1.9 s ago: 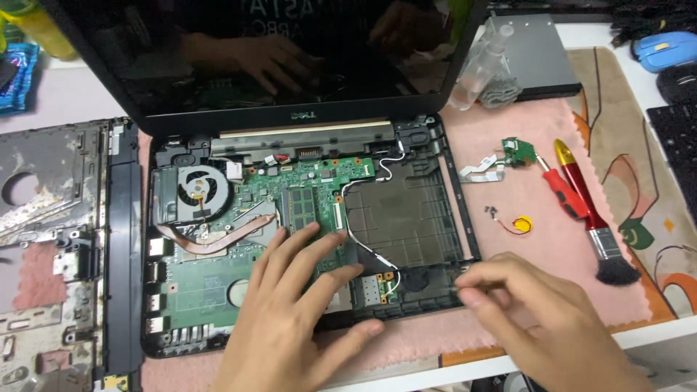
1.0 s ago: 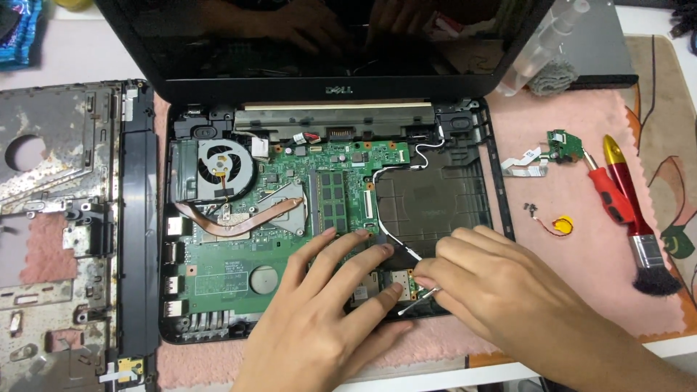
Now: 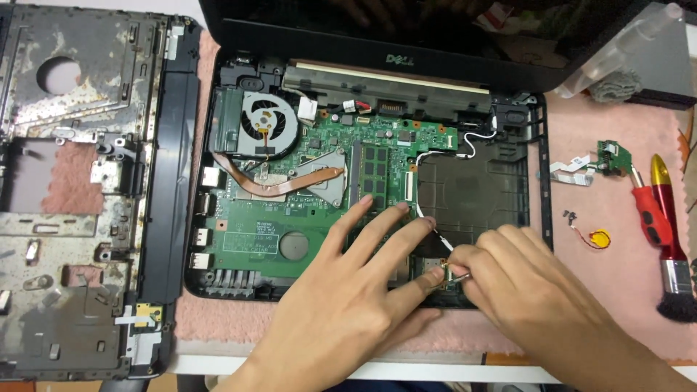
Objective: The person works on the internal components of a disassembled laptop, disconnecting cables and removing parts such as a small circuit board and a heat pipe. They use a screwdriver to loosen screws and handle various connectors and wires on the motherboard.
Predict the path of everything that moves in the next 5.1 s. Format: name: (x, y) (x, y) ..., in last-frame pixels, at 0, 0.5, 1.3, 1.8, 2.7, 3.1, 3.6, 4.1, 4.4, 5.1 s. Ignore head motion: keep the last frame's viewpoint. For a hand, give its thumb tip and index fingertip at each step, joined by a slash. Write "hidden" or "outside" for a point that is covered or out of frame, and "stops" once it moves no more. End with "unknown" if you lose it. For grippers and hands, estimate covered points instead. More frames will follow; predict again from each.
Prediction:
small silver screwdriver: (462, 279) (476, 310) (451, 305) (499, 290) (521, 308) (453, 293) (560, 247) (653, 206) (594, 223) (431, 271)
small square wireless card: (436, 272) (436, 272) (436, 272) (436, 272) (436, 272) (430, 275) (475, 256) (607, 201) stops
left hand: (442, 308)/(436, 269) (444, 310)/(434, 274) (440, 307)/(431, 281) (441, 317)/(432, 281) (456, 292)/(441, 266) (451, 295)/(442, 260) (438, 291)/(432, 254) (374, 257)/(361, 252) (345, 278)/(338, 272) (403, 312)/(386, 238)
right hand: (458, 270)/(459, 266) (468, 296)/(453, 278) (459, 279)/(448, 284) (479, 283)/(469, 276) (492, 292)/(479, 265) (445, 281)/(445, 282) (499, 265)/(489, 273) (621, 204)/(630, 205) (506, 284)/(489, 262) (421, 254)/(417, 256)

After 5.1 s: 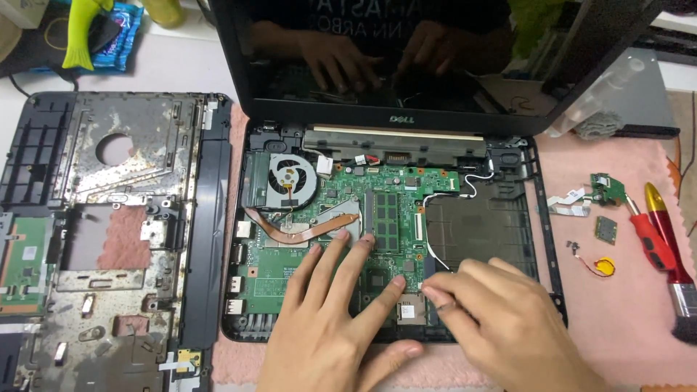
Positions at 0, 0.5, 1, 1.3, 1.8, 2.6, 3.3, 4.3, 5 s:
small silver screwdriver: (446, 306) (444, 298) (475, 256) (446, 207) (416, 194) (431, 187) (414, 213) (590, 153) (375, 190)
green RAM stick: (387, 222) (387, 222) (387, 222) (387, 222) (387, 222) (387, 219) (387, 226) (567, 160) hidden
left hand: (423, 347)/(403, 277) (419, 342)/(401, 281) (421, 342)/(392, 282) (413, 304)/(384, 248) (385, 284)/(392, 249) (399, 300)/(394, 260) (362, 278)/(352, 296) (390, 309)/(353, 277) (362, 297)/(336, 276)
right hand: (436, 291)/(432, 292) (437, 298)/(433, 297) (468, 277)/(461, 249) (432, 214)/(420, 212) (395, 197)/(390, 190) (396, 184)/(407, 198) (390, 214)/(402, 235) (584, 166)/(585, 146) (379, 194)/(373, 196)

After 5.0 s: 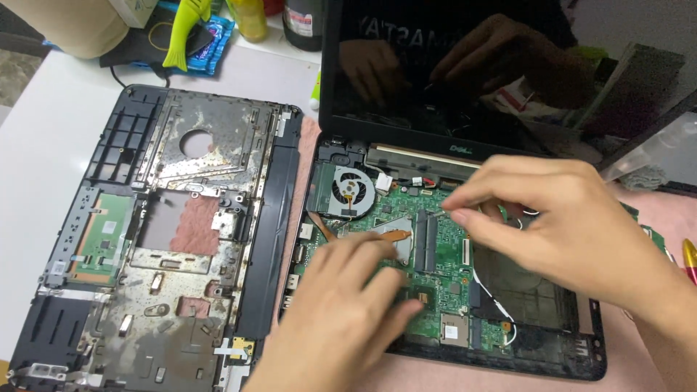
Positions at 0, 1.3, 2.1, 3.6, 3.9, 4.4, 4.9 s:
left hand: (422, 308)/(398, 285) (434, 305)/(414, 293) stops
right hand: (456, 214)/(449, 215) (409, 202)/(448, 207) (464, 218)/(457, 224) (407, 209)/(468, 207) (452, 199)/(451, 219) (411, 214)/(452, 205) (407, 210)/(457, 210)

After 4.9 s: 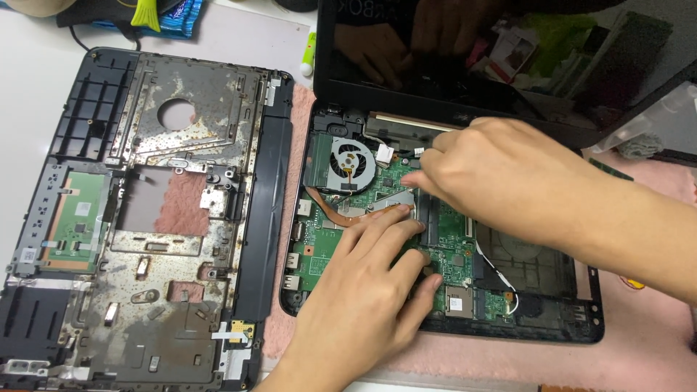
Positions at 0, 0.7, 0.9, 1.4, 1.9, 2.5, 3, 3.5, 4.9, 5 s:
left hand: (437, 278)/(417, 265) (364, 227)/(343, 223) (360, 227)/(344, 225) (359, 225)/(336, 219) (356, 226)/(337, 215) (357, 227)/(338, 223) (360, 226)/(340, 210) (357, 228)/(337, 211) (354, 215)/(346, 210) (350, 215)/(341, 213)
right hand: (408, 184)/(460, 183) (380, 208)/(412, 205) (375, 205)/(401, 202) (406, 191)/(406, 217) (384, 216)/(376, 215) (380, 203)/(388, 205) (385, 207)/(387, 206) (413, 200)/(385, 204) (354, 214)/(357, 190) (348, 216)/(356, 198)

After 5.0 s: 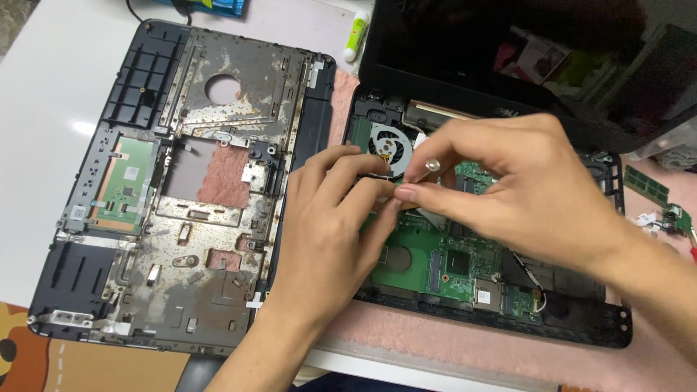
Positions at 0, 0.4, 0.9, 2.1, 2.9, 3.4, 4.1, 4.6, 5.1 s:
small silver screwdriver: (423, 174) (442, 151) (429, 170) (414, 169) (415, 169) (440, 176) (432, 177) (418, 171) (449, 161)
left hand: (397, 197)/(389, 194) (403, 210)/(397, 190) (403, 208)/(399, 189) (402, 209)/(397, 188) (405, 211)/(399, 193) (401, 335)/(450, 359) (399, 210)/(397, 220) (408, 210)/(409, 178) (410, 207)/(411, 185)
right hand: (398, 196)/(409, 180) (421, 169)/(436, 145) (415, 178)/(423, 168) (412, 179)/(427, 158) (418, 179)/(424, 157) (420, 177)/(432, 156) (416, 176)/(424, 144) (424, 176)/(422, 137) (467, 178)/(464, 140)

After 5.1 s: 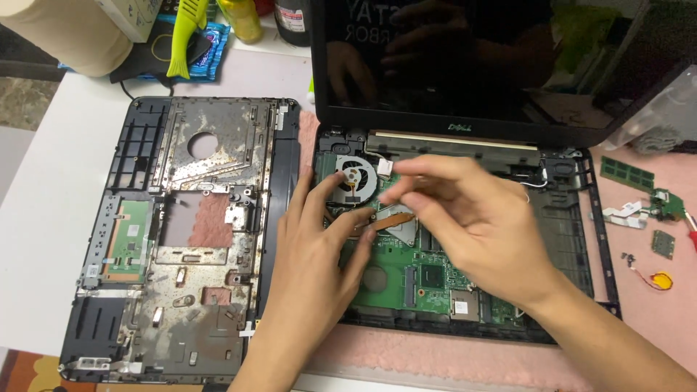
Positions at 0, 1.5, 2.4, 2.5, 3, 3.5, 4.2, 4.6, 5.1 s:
small silver screwdriver: (387, 191) (426, 236) (425, 232) (425, 228) (418, 233) hidden hidden hidden hidden
left hand: (372, 232)/(372, 211) (382, 250)/(383, 232) (421, 247)/(414, 235) (418, 248)/(415, 236) (418, 248)/(415, 230) (417, 249)/(417, 233) (415, 251)/(419, 229) (419, 249)/(418, 232) (418, 243)/(410, 230)
right hand: (407, 204)/(395, 171) (419, 258)/(432, 247) (420, 242)/(433, 230) (425, 237)/(431, 225) (416, 246)/(419, 221) (432, 238)/(421, 211) (425, 241)/(420, 217) (432, 242)/(429, 217) (433, 247)/(429, 227)

